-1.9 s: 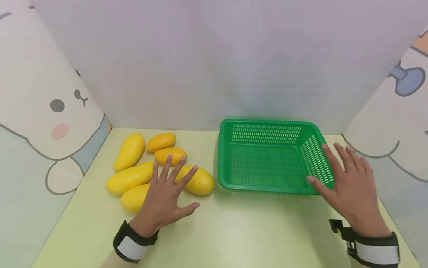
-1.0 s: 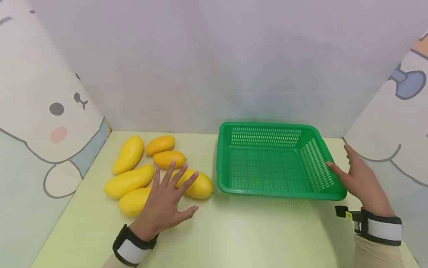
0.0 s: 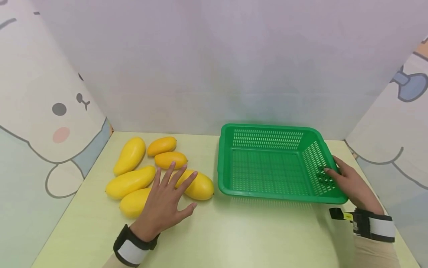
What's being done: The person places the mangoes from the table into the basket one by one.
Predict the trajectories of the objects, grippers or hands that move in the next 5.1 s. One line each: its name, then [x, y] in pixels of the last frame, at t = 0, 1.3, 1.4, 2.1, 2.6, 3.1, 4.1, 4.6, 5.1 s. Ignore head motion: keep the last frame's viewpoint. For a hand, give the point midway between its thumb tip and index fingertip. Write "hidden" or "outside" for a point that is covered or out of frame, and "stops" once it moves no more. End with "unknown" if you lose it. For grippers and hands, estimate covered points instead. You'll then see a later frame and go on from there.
large yellow mango: [193, 185] [193, 185] [193, 185] [193, 185] [193, 182] [193, 183] [191, 180] [189, 177] [187, 174]
left hand: [199, 188] [210, 186] [211, 187] [211, 187] [211, 186] [211, 187] [207, 184] [205, 181] [203, 178]

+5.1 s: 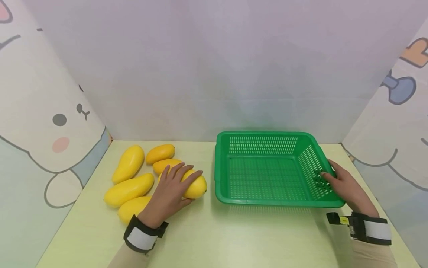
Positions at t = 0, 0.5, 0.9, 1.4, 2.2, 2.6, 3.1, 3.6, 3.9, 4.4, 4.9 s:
large yellow mango: [184, 182] [183, 181] [184, 181] [184, 182] [195, 185] [200, 184] [206, 182] [212, 180] [217, 177] [227, 174] [236, 173]

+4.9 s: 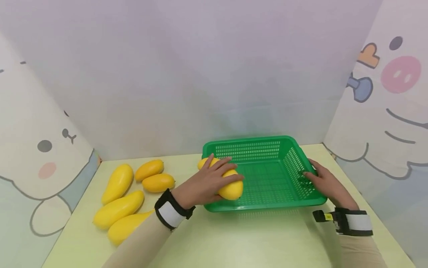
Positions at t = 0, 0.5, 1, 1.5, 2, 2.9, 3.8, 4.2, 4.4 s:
large yellow mango: [221, 179] [225, 180] [227, 182] [227, 185] [228, 189] stops
left hand: [235, 189] [237, 189] [236, 192] [234, 192] [236, 195] [237, 199] [233, 201] stops

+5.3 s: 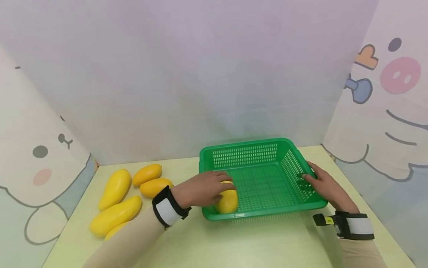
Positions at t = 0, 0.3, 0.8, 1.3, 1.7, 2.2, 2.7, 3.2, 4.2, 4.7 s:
left hand: [231, 192] [224, 189] [217, 181] [201, 174] [188, 172] [167, 175] [150, 182] [149, 197] [156, 218] [159, 220]

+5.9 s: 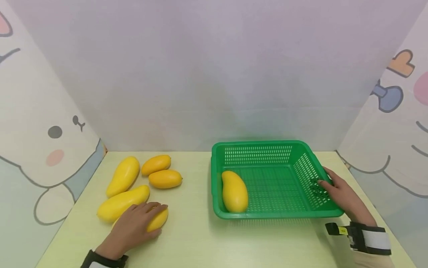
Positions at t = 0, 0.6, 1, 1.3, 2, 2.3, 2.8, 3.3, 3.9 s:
large yellow mango: [142, 223] [142, 223] [143, 224] [142, 223] [141, 221] [142, 220] [144, 218] [145, 216] [150, 214]
left hand: [167, 217] [168, 218] [169, 220] [168, 220] [166, 215] [166, 214] [168, 213] [169, 212] [173, 209]

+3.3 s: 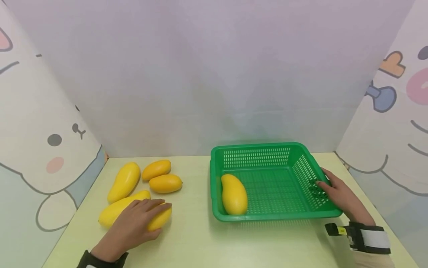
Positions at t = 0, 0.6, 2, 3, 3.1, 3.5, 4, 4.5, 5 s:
large yellow mango: [146, 220] [151, 218] [169, 211] [178, 209] [179, 209] [183, 206] [191, 203] [195, 201] [202, 197]
left hand: [170, 215] [174, 213] [192, 209] [201, 206] [202, 205] [206, 202] [213, 201] [217, 200] [224, 196]

